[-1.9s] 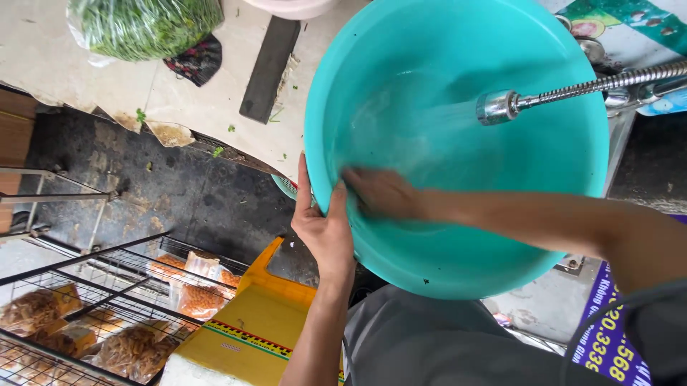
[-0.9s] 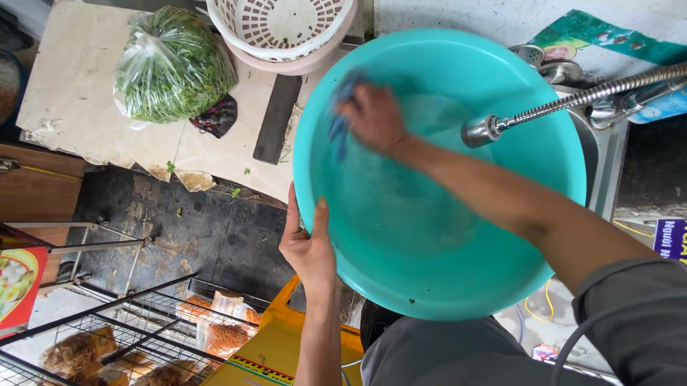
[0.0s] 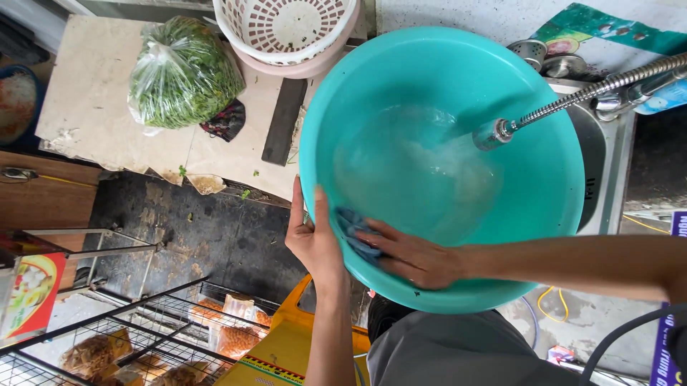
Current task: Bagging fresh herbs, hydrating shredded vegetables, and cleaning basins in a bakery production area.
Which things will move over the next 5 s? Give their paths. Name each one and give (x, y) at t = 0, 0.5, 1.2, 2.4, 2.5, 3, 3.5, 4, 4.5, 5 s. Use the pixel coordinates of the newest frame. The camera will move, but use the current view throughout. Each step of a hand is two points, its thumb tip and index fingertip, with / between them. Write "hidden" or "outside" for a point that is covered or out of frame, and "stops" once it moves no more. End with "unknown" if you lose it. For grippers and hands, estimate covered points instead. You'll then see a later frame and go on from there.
large turquoise plastic basin: (441, 169) (453, 180) (468, 199) (474, 226) (483, 221) (467, 208) (467, 192) (471, 189) (471, 184) (469, 183)
blue cleaning cloth: (359, 234) (385, 56) (406, 71) (374, 96) (341, 129) (442, 132) (466, 212) (423, 150) (454, 163) (494, 163)
left hand: (321, 197)/(299, 175) (342, 212)/(309, 189) (351, 210)/(335, 181) (348, 184)/(342, 162) (350, 178)/(349, 152) (352, 192)/(338, 155) (349, 186)/(331, 154) (348, 190)/(334, 158) (358, 183)/(341, 150) (359, 188)/(343, 154)
right hand: (387, 264)/(363, 237) (385, 81)/(377, 41) (416, 93)/(398, 62) (391, 118)/(374, 87) (365, 142)/(343, 121) (449, 153)/(441, 123) (469, 210)/(478, 205) (424, 169)/(418, 141) (448, 142)/(440, 145) (479, 125)/(482, 146)

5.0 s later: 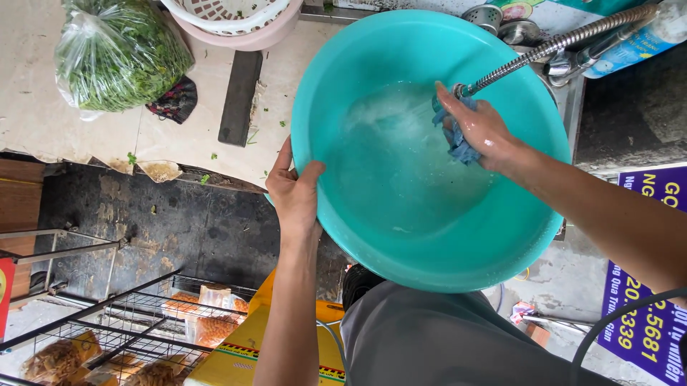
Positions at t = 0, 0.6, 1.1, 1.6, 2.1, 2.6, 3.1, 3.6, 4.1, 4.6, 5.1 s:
large turquoise plastic basin: (430, 152) (448, 179) (441, 164) (461, 155) (483, 145) (510, 104) (524, 98) (575, 86) (595, 87) (521, 104) (479, 114)
blue cleaning cloth: (457, 133) (398, 20) (351, 20) (351, 20) (351, 20) hidden hidden hidden hidden hidden hidden
flexible metal faucet with spray head: (509, 68) (509, 68) (509, 68) (514, 79) (536, 80) (550, 78) (510, 66) stops
left hand: (321, 164)/(302, 129) (342, 209)/(327, 174) (336, 182)/(331, 155) (341, 141)/(338, 129) (383, 148)/(368, 119) (482, 151)/(449, 95) (522, 167)/(506, 111) (545, 201)/(563, 155) (543, 238)/(565, 209) (485, 241)/(488, 212) (448, 272)/(454, 255)
right hand: (439, 93)/(444, 115) (380, 32)/(397, 5) (450, 116)/(474, 134) (470, 119)/(448, 105) (509, 127)/(499, 120) (521, 130)/(517, 123) (466, 152)/(459, 151) (453, 139)/(448, 142) (469, 128)/(470, 135) (526, 68)/(536, 56) (534, 91)/(550, 64)

